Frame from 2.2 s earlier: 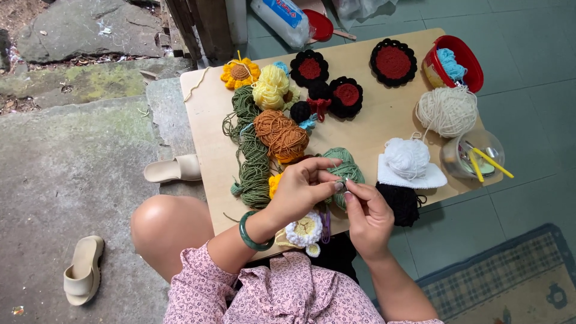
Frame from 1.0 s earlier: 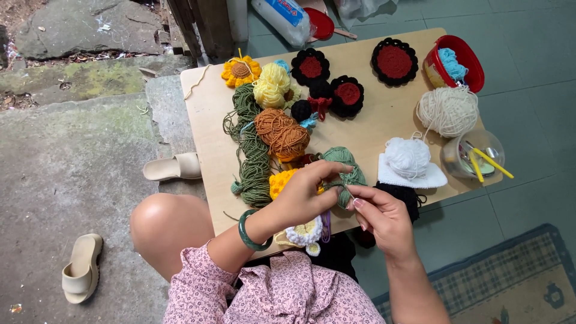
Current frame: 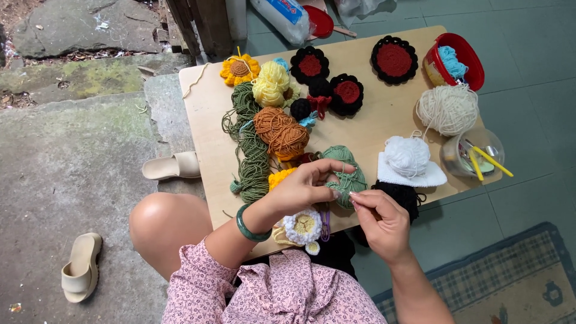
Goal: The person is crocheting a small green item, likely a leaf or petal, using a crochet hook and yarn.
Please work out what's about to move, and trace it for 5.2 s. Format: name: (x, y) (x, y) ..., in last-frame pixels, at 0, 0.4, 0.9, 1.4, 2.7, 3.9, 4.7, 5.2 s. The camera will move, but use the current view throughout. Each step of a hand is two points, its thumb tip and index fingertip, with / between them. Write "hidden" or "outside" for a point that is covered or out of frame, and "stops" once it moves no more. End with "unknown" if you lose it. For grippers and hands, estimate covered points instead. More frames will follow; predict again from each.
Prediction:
yellow-handled crochet hook: (355, 202) (359, 205) (355, 199) (357, 195) (363, 202) (365, 206) (365, 201) (363, 196)
small green crochet piece: (342, 193) (345, 198) (345, 190) (350, 184) (348, 186) (354, 195) (351, 193) (349, 195)
left hand: (339, 194)/(354, 168) (342, 200)/(357, 174) (343, 192)/(355, 165) (346, 187)/(352, 160) (342, 184)/(350, 170) (349, 199)/(358, 184) (343, 193)/(357, 183) (337, 198)/(347, 193)
right hand: (356, 202)/(350, 196) (362, 206)/(355, 195) (358, 200)/(352, 187) (358, 193)/(360, 179) (352, 194)/(354, 186) (355, 202)/(373, 192) (355, 200)/(373, 192) (359, 197)/(365, 190)

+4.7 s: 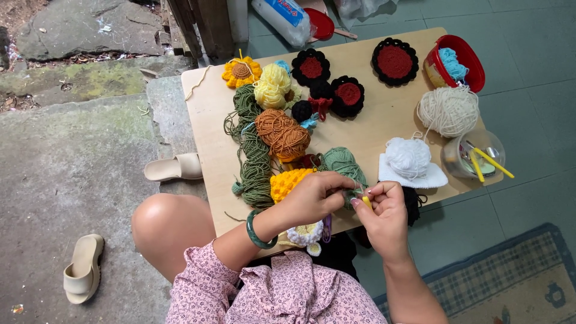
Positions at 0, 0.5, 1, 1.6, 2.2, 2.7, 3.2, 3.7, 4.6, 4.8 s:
yellow-handled crochet hook: (366, 202) (364, 197) (365, 216) (365, 221) (367, 216) (370, 220) (367, 208) (368, 207) (357, 194) (356, 193)
left hand: (345, 194)/(358, 183) (338, 198)/(349, 193) (347, 208)/(346, 199) (345, 200)/(338, 201) (350, 199)/(341, 197) (350, 196)/(344, 197) (338, 188)/(338, 191) (346, 191)/(361, 179) (346, 190)/(353, 174) (341, 188)/(348, 164)
right hand: (357, 201)/(375, 193) (361, 198)/(367, 191) (351, 204)/(351, 194) (352, 202)/(351, 202) (351, 202)/(353, 205) (355, 197)/(357, 203) (364, 193)/(362, 199) (350, 199)/(353, 195) (355, 197)/(370, 178) (358, 193)/(365, 177)

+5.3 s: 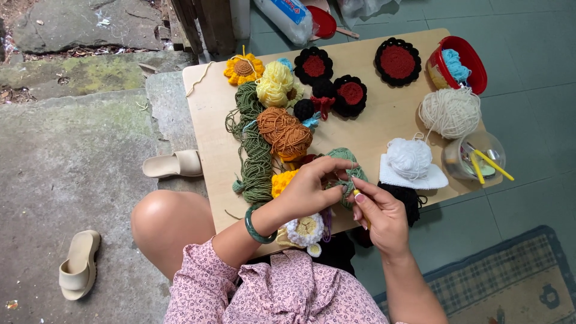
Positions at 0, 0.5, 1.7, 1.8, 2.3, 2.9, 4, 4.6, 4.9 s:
left hand: (343, 189)/(354, 165) (343, 189)/(354, 167) (349, 195)/(361, 173) (347, 193)/(359, 172) (348, 194)/(362, 170) (344, 192)/(357, 173) (340, 178)/(343, 159) (342, 178)/(343, 154) (344, 180)/(342, 151)
right hand: (360, 197)/(356, 181) (365, 198)/(360, 185) (367, 203)/(363, 191) (367, 204)/(363, 192) (366, 205)/(359, 192) (375, 210)/(357, 195) (354, 195)/(349, 178) (353, 192)/(352, 173) (353, 191)/(356, 174)

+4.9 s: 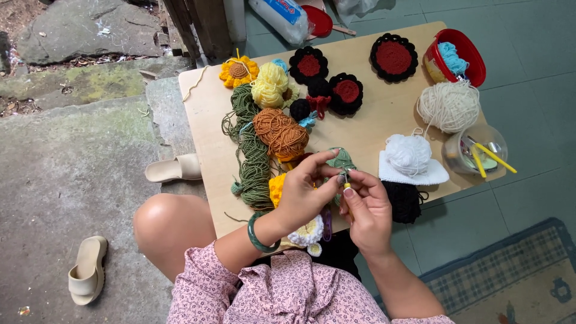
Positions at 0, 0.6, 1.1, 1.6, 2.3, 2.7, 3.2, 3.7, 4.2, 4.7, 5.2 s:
yellow-handled crochet hook: (347, 187) (347, 194) (350, 198) (353, 196) (355, 196) (355, 190) (357, 194) (357, 195) (359, 198) stops
small green crochet piece: (345, 178) (337, 180) (337, 185) (343, 187) (346, 187) (348, 183) (348, 186) stops
left hand: (339, 179)/(336, 151) (328, 176)/(335, 153) (331, 183)/(343, 160) (340, 187)/(345, 165) (343, 187)/(353, 169) (346, 183)/(349, 159) (346, 185)/(348, 161) (346, 185)/(349, 161) (348, 188)/(351, 166) (346, 190)/(353, 173) (342, 190)/(348, 182)
right hand: (349, 190)/(351, 173) (355, 193)/(340, 179) (353, 200)/(344, 184) (355, 199)/(350, 177) (358, 196)/(352, 183) (356, 194)/(355, 181) (359, 195)/(358, 186) (359, 195)/(357, 186) (362, 200)/(354, 185) (366, 204)/(354, 186) (364, 204)/(354, 188)

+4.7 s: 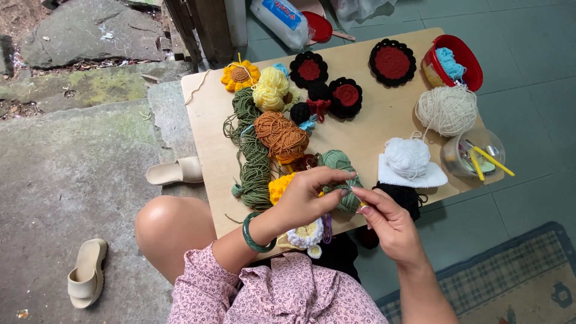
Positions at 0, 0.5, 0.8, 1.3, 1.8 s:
left hand: (346, 191)/(353, 175) (342, 192)/(348, 183) (343, 190)/(347, 184) stops

